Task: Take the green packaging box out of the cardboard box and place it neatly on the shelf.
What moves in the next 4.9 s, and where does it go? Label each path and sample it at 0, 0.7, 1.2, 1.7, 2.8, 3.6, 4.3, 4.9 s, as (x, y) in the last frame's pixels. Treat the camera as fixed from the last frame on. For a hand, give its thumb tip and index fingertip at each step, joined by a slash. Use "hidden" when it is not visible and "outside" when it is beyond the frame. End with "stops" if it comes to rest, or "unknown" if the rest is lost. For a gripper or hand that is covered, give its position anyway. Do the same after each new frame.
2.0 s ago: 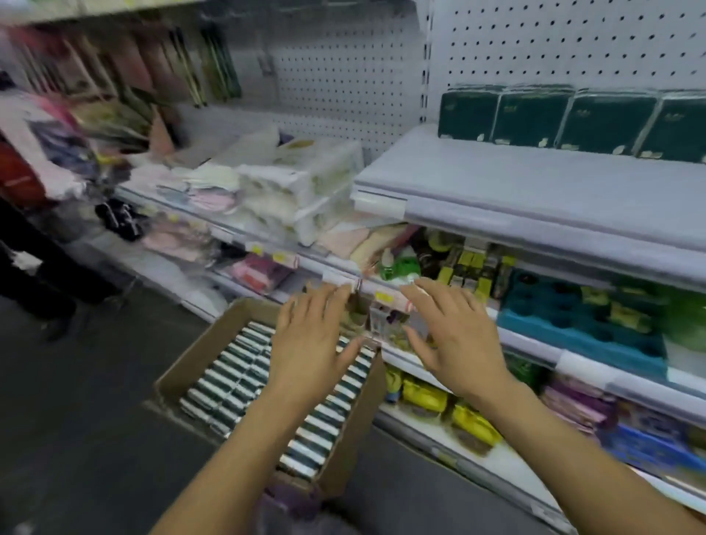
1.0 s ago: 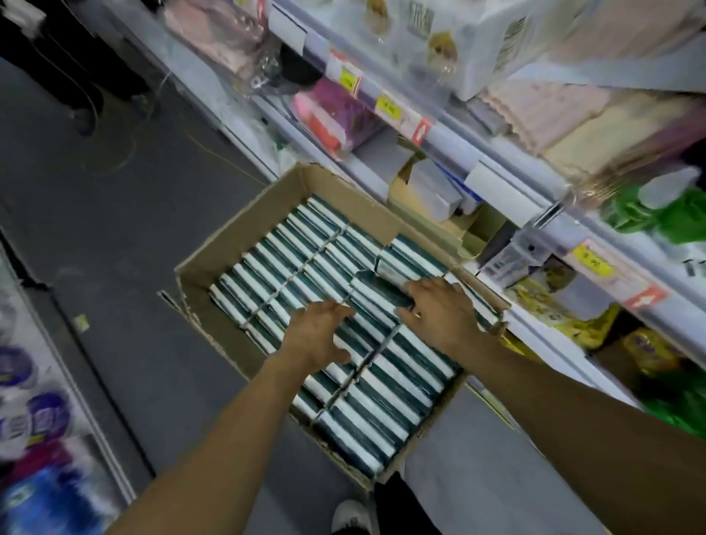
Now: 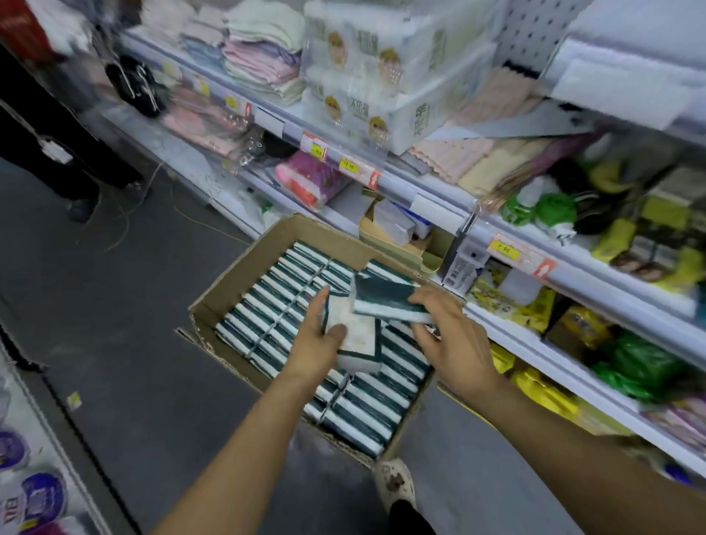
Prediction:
green tissue pack: (392, 300) outside hidden hidden hidden hidden hidden hidden
green tissue pack: (353, 331) outside hidden hidden hidden hidden hidden hidden
left hand: (343, 321)/(336, 286) outside unknown
right hand: (413, 322)/(407, 300) outside unknown

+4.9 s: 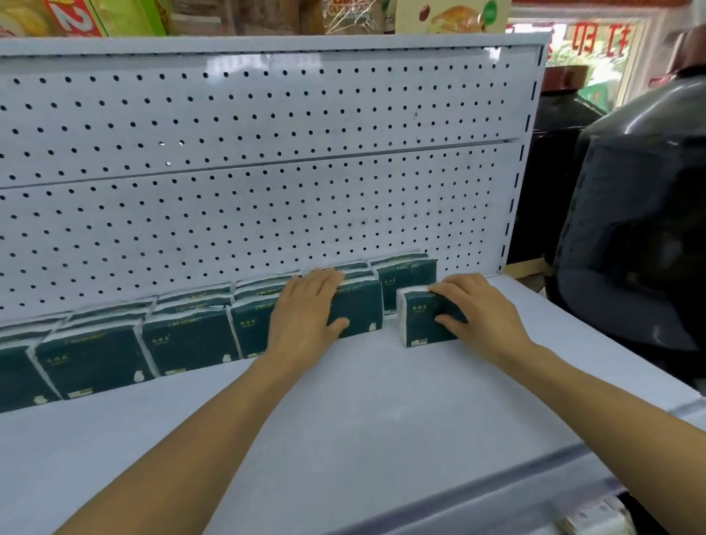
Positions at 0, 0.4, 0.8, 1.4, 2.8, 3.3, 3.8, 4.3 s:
green tissue pack: (430, 315) (407, 295) (407, 295) (436, 338) hidden hidden hidden hidden
left hand: (348, 312)/(340, 267) (342, 307)/(340, 263) (343, 310)/(342, 266) (304, 478)/(280, 400) unknown
right hand: (440, 317)/(434, 286) (414, 299)/(411, 269) (412, 300)/(408, 266) (396, 451)/(399, 384) unknown

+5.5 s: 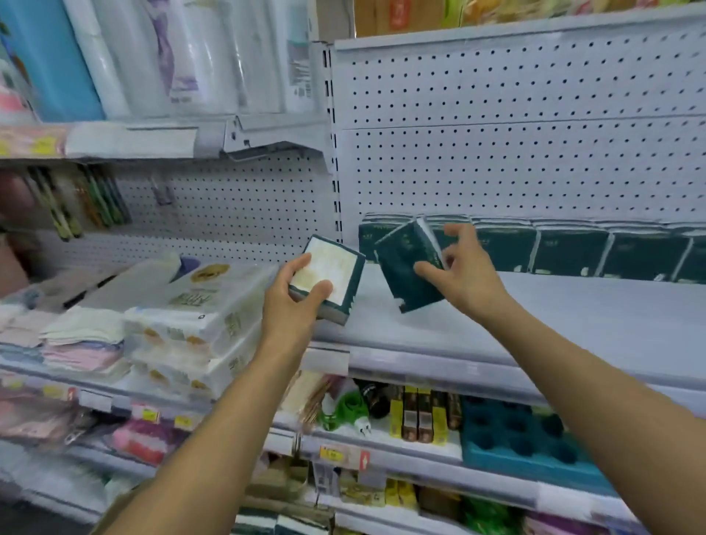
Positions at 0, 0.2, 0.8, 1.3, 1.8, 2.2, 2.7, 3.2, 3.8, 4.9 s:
green tissue pack: (411, 265) (405, 280) (379, 253) (378, 246) stops
green tissue pack: (328, 278) (326, 263) (311, 256) (309, 256) (371, 251) (412, 248) (450, 267) (436, 251) stops
left hand: (326, 280)/(313, 254) (324, 266)/(309, 241) (306, 260)/(297, 238) (305, 258)/(297, 237) (313, 231)/(348, 261) (400, 267)/(393, 251) (420, 247)/(417, 230) (373, 262)/(384, 228) (387, 260)/(383, 217) outside
right hand: (417, 259)/(444, 230) (403, 269)/(412, 249) (388, 260)/(385, 236) (385, 254)/(383, 224) (382, 259)/(385, 257) (421, 266)/(455, 217) (455, 280)/(459, 244) (446, 265)/(445, 233) (424, 255)/(434, 226) outside

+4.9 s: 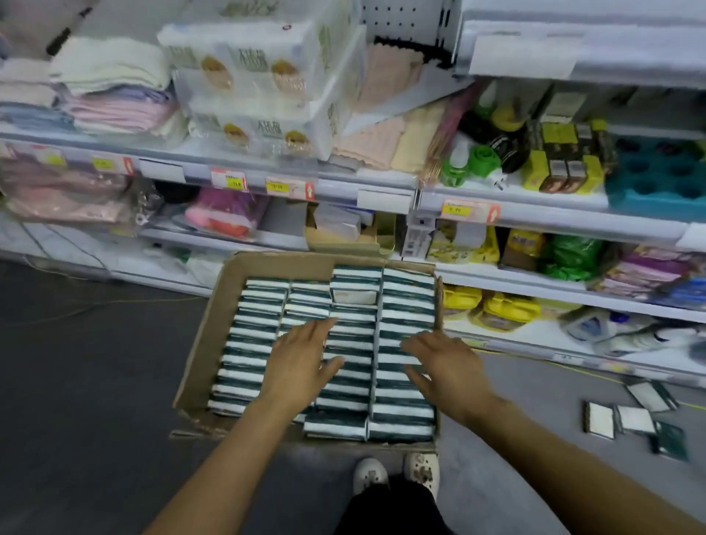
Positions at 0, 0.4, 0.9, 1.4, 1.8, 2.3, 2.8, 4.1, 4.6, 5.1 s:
green tissue pack: (402, 413) (394, 416) (391, 416) (395, 368) (420, 292) (598, 90) outside outside outside outside
green tissue pack: (335, 426) (335, 426) (345, 427) (335, 378) (362, 314) (527, 74) outside outside outside outside
left hand: (344, 353)/(332, 314) (332, 434)/(330, 398) (333, 427)/(348, 405) (330, 368)/(325, 334) (362, 269)/(373, 265) (521, 42)/(511, 41) outside outside outside outside
right hand: (408, 379)/(404, 353) (409, 436)/(412, 432) (408, 425)/(405, 421) (419, 356)/(424, 364) (454, 263)/(447, 272) (596, 99)/(604, 64) outside outside outside outside

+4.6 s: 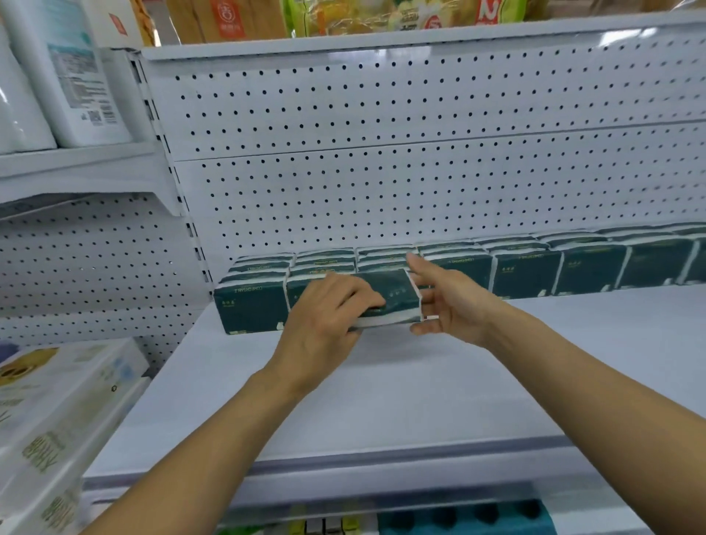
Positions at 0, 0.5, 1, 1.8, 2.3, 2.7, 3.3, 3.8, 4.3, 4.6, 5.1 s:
green tissue pack: (384, 298) (405, 299) (474, 300) (460, 288) stops
left hand: (359, 316)/(375, 295) (392, 297)/(368, 264) (394, 278)/(386, 238) (388, 295)/(393, 253) (405, 292)/(393, 246) (363, 418)/(340, 350) outside outside outside outside outside
right hand: (404, 258)/(391, 291) (441, 303)/(457, 242) (493, 308)/(502, 259) (461, 301)/(472, 269) (458, 295)/(473, 251) (416, 401)/(422, 347) outside outside outside outside outside

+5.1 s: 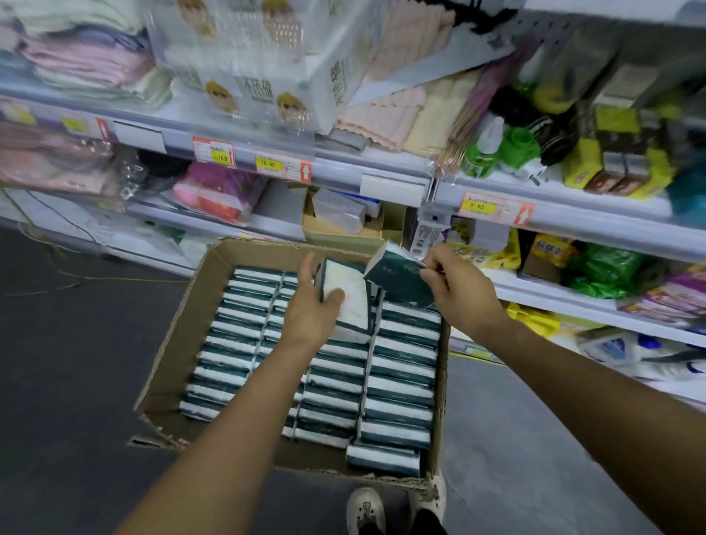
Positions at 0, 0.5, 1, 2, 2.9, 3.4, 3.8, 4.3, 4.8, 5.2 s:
green tissue pack: (400, 276) (579, 254) hidden outside outside stops
green tissue pack: (345, 298) (476, 258) outside outside outside hidden outside outside outside outside
left hand: (337, 287)/(318, 253) (506, 228)/(483, 232) unknown
right hand: (425, 269)/(431, 276) (642, 209)/(618, 196) unknown

